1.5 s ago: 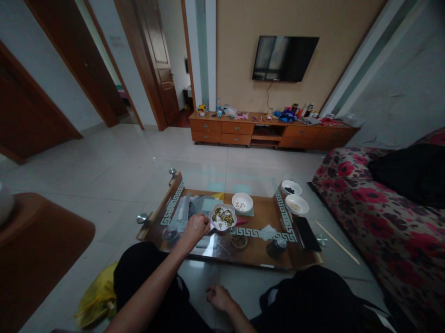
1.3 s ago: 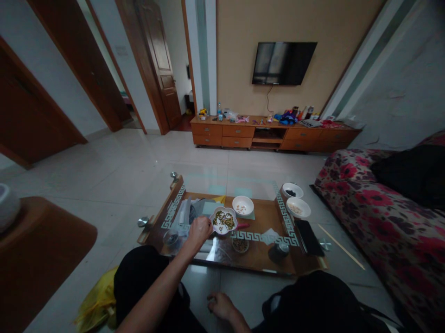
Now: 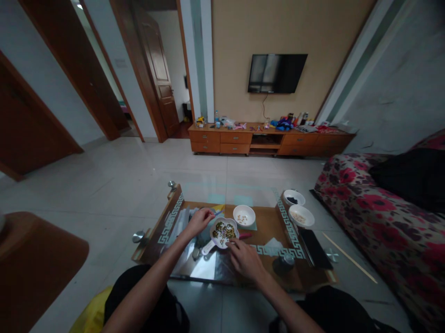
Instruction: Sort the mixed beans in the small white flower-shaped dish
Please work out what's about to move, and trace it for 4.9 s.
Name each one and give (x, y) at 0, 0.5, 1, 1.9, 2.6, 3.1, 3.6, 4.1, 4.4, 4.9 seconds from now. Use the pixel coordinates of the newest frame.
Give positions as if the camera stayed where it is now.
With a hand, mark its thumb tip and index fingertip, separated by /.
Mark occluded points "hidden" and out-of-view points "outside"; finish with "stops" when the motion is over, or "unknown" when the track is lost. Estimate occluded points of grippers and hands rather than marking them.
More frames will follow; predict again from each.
small blue tweezers: (217, 214) (214, 218) (217, 227) (219, 232) (220, 232) (220, 232) (235, 222) (221, 228) stops
left hand: (214, 215)/(213, 218) (211, 219)/(211, 220) (217, 228)/(218, 229) (218, 233)/(219, 233) (219, 233)/(218, 237) (219, 232)/(219, 236) (230, 226)/(231, 225) (218, 230)/(220, 230) stops
right hand: (235, 255)/(226, 244) (236, 246)/(230, 247) (235, 244)/(231, 245) (234, 247)/(229, 246) (234, 246)/(229, 246) (234, 247)/(229, 246) (233, 246)/(229, 245) (235, 246)/(229, 244) stops

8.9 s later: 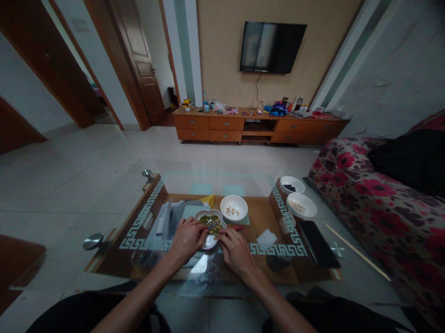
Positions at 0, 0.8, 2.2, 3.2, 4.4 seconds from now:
left hand: (206, 230)/(205, 234) (206, 230)/(205, 237) (214, 220)/(215, 222) (206, 222)/(206, 223) (205, 232)/(205, 234)

